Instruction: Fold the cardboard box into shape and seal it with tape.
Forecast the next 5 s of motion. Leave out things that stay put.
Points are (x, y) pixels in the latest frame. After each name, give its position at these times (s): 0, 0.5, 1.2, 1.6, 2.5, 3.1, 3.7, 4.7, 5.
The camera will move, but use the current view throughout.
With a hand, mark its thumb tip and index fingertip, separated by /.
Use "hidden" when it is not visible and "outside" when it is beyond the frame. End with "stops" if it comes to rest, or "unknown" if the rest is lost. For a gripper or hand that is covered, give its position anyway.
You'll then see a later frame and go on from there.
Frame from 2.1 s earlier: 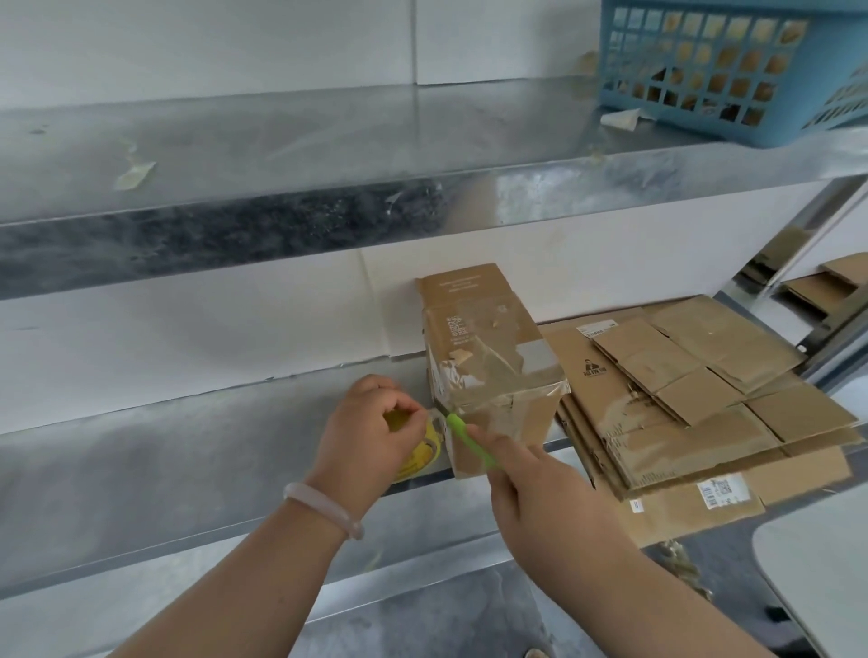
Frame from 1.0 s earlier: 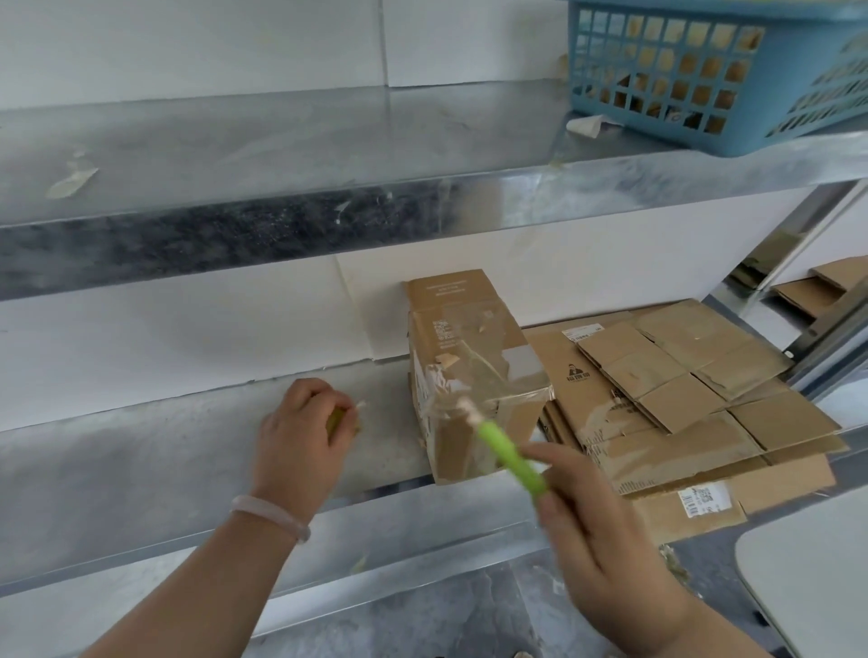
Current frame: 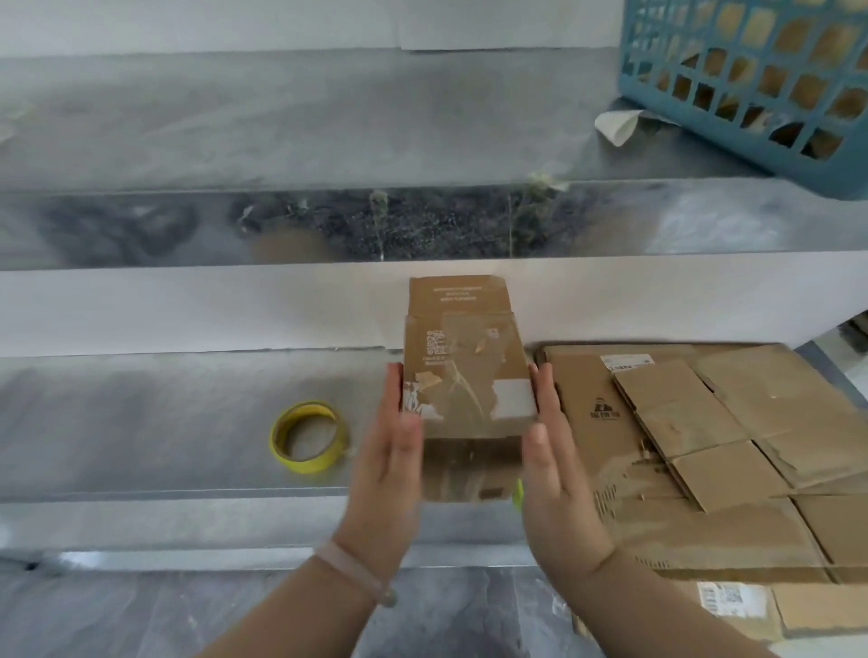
small brown cardboard box: (465, 387) (464, 388) (446, 397) (426, 398) (420, 397) (450, 387) (410, 386) (380, 381) (380, 381)
yellow tape roll: (308, 437) (308, 437) (308, 437) (308, 437) (308, 437) (308, 437) (308, 437) (244, 400) (257, 420)
left hand: (418, 408)/(397, 361) (407, 402)/(395, 357) (414, 413)/(386, 354) (373, 427)/(354, 376) (399, 383)/(370, 351) (331, 420)/(358, 410) (349, 450)/(369, 450) (174, 438)/(202, 413) (175, 453)/(209, 423)
right hand: (536, 425)/(545, 362) (530, 412)/(530, 362) (505, 426)/(506, 371) (472, 429)/(482, 377) (486, 413)/(479, 371) (494, 480)/(531, 415) (412, 441)/(423, 377) (230, 405)/(238, 351) (279, 410)/(264, 412)

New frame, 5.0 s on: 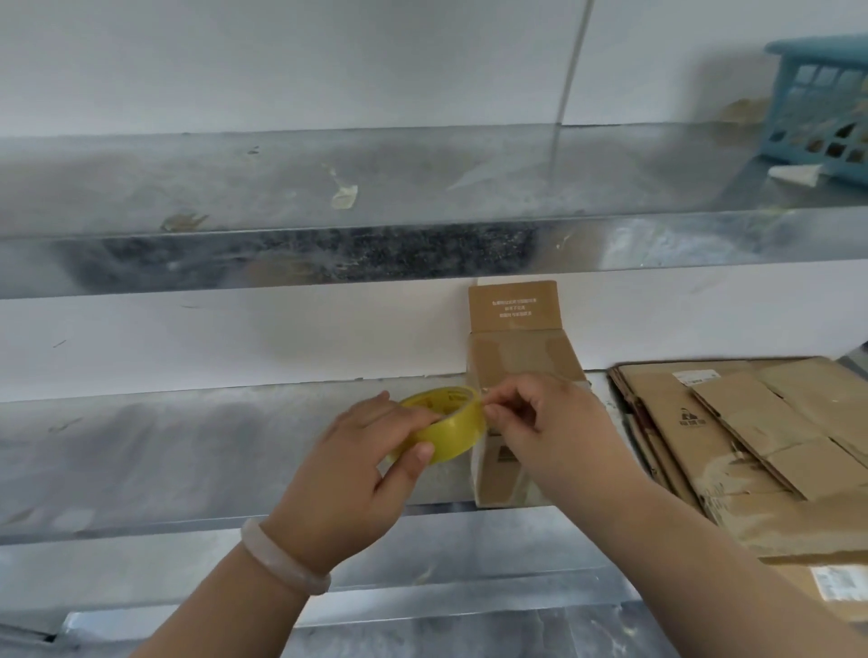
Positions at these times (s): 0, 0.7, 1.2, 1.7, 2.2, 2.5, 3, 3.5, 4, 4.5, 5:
small brown cardboard box: (522, 373) (522, 373) (522, 373) (522, 373) (522, 373) (522, 373) (522, 373) (524, 390) stops
yellow tape roll: (437, 423) (439, 427) (435, 457) (436, 444) (437, 428) (443, 429) (446, 427) (445, 428) (448, 426) (423, 436) (429, 443)
left hand: (429, 437)/(447, 413) (481, 441)/(456, 432) (445, 449)/(433, 454) (475, 456)/(425, 459) (473, 428)/(418, 438) (475, 431)/(425, 441) (476, 431)/(430, 441) (472, 429)/(428, 444) (465, 418)/(435, 435) (459, 458)/(440, 418) (449, 434)/(448, 429)
right hand: (484, 406)/(478, 407) (511, 424)/(527, 402) (560, 423)/(554, 435) (631, 405)/(626, 413) (615, 415)/(605, 415) (599, 415)/(587, 413) (583, 426)/(583, 441) (552, 423)/(540, 393) (524, 425)/(509, 387) (523, 424)/(511, 391) (544, 426)/(531, 374)

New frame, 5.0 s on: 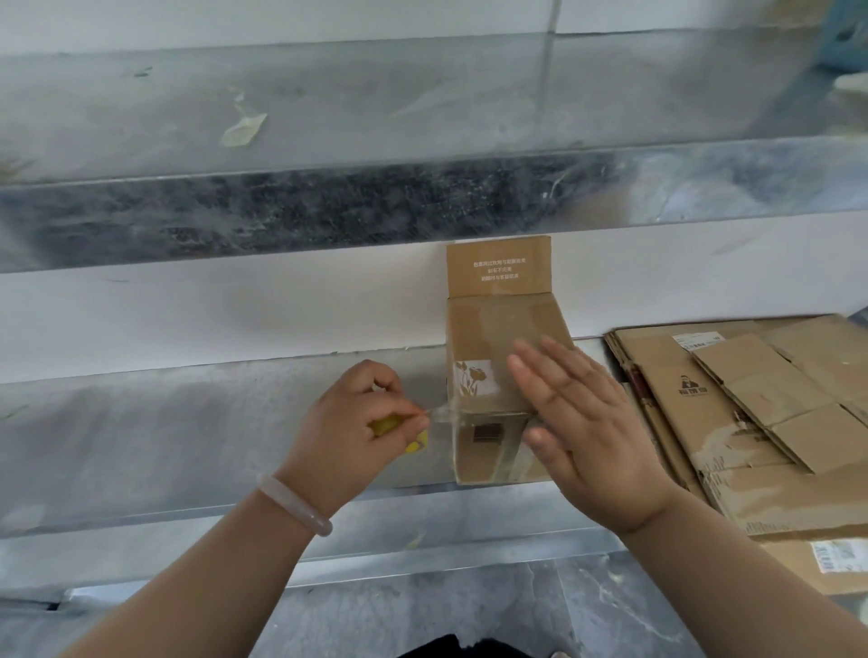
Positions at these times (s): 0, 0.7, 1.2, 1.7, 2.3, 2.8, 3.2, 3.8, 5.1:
yellow tape roll: (400, 431) (406, 445) (398, 446) (380, 415) (373, 434) (390, 438) stops
green utility knife: hidden (617, 419) (476, 464) (458, 481) (614, 423) (647, 461) (647, 461) (647, 461) hidden
left hand: (423, 421)/(423, 415) (419, 432)/(428, 421) (412, 432)/(416, 429) (391, 397)/(391, 397) (401, 466)/(404, 467) (439, 401)/(428, 360) (495, 390)/(460, 349) (477, 394)/(447, 357) (525, 429)/(481, 338)
right hand: (529, 413)/(515, 353) (632, 452)/(616, 414) (492, 496)/(469, 448) (479, 499)/(449, 443) (629, 450)/(616, 415) (611, 393)/(604, 357) (566, 381)/(558, 350) (581, 384)/(563, 349) (612, 395)/(571, 367)

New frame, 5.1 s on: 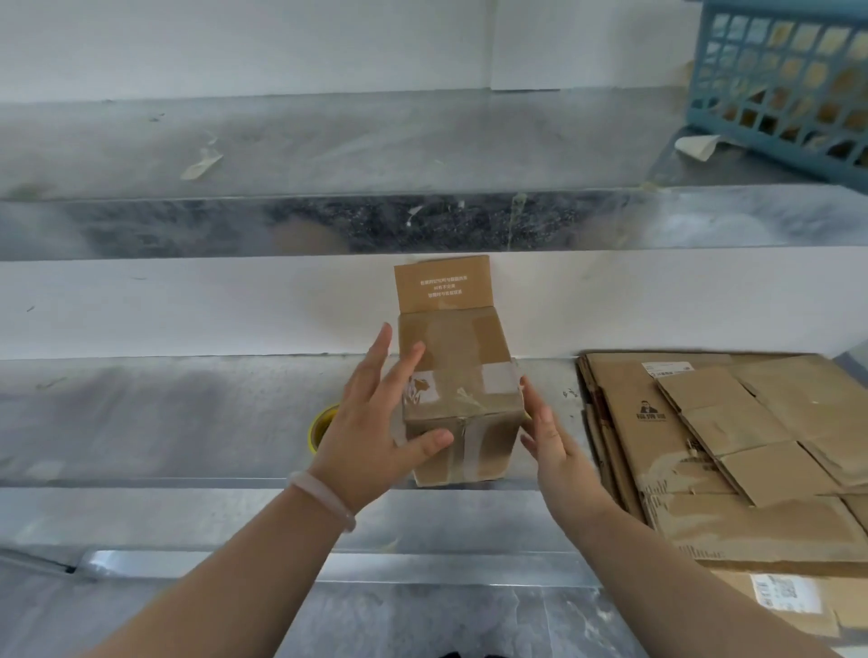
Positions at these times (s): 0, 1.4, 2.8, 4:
small brown cardboard box: (458, 376) (454, 418) (442, 416) (441, 419)
left hand: (445, 425)/(418, 343) (385, 392)/(356, 342) (384, 359)/(394, 359) (379, 376)/(364, 344)
right hand: (532, 404)/(511, 379) (526, 403)/(542, 361) (494, 365)/(493, 346) (496, 380)/(515, 346)

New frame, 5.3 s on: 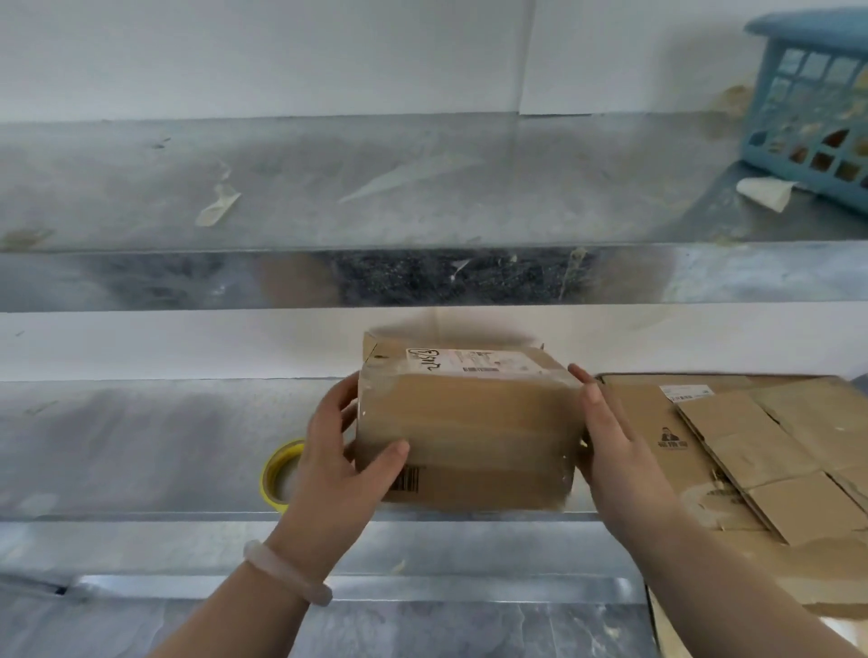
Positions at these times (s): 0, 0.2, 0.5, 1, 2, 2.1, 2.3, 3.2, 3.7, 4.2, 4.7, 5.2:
small brown cardboard box: (468, 425) (461, 404) (458, 453) (467, 456) (464, 449) (465, 453) (464, 450) (465, 439) (118, 462) outside outside outside
left hand: (403, 435)/(366, 378) (392, 421)/(375, 390) (368, 455)/(372, 449) (349, 424)/(374, 450) (364, 487)/(365, 457) (375, 498)/(391, 467) (376, 486)/(392, 465) (344, 414)/(367, 406) (2, 506)/outside outside outside outside
right hand: (593, 390)/(567, 359) (541, 432)/(543, 379) (544, 481)/(554, 448) (592, 420)/(556, 440) (537, 460)/(592, 386) (536, 458)/(596, 375) (549, 434)/(571, 382) (577, 402)/(567, 411) (309, 391)/(297, 394) outside outside outside

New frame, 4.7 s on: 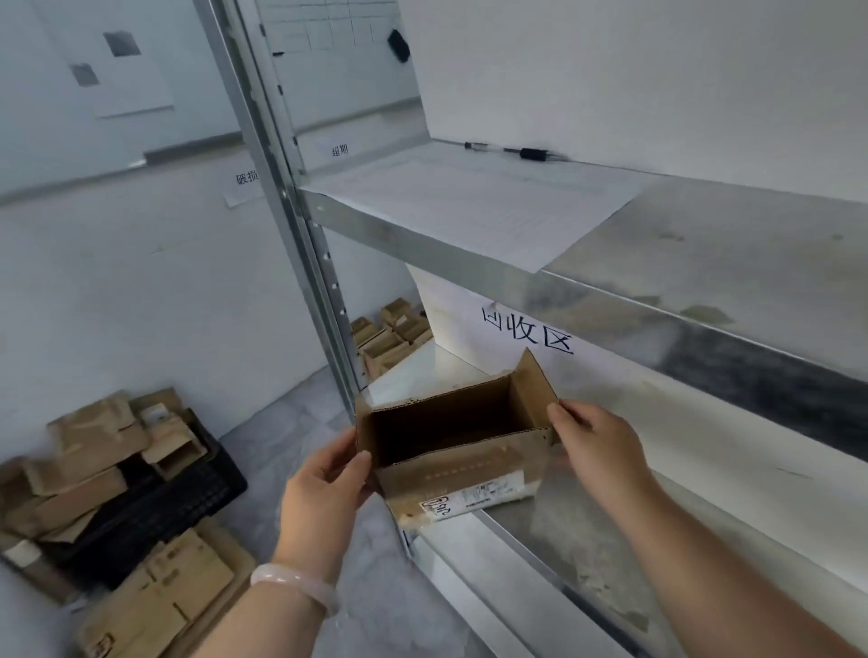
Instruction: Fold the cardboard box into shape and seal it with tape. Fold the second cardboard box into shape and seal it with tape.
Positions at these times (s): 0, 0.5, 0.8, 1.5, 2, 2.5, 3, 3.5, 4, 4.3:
small brown cardboard box: (457, 448) (412, 414) (385, 380) (354, 376) hidden hidden hidden hidden hidden hidden
left hand: (360, 452)/(360, 423) (350, 439)/(349, 378) (343, 428)/(343, 384) (491, 484)/(520, 431) unknown
right hand: (550, 405)/(539, 405) (473, 447)/(493, 439) (403, 429)/(441, 405) (533, 567)/(606, 501) unknown

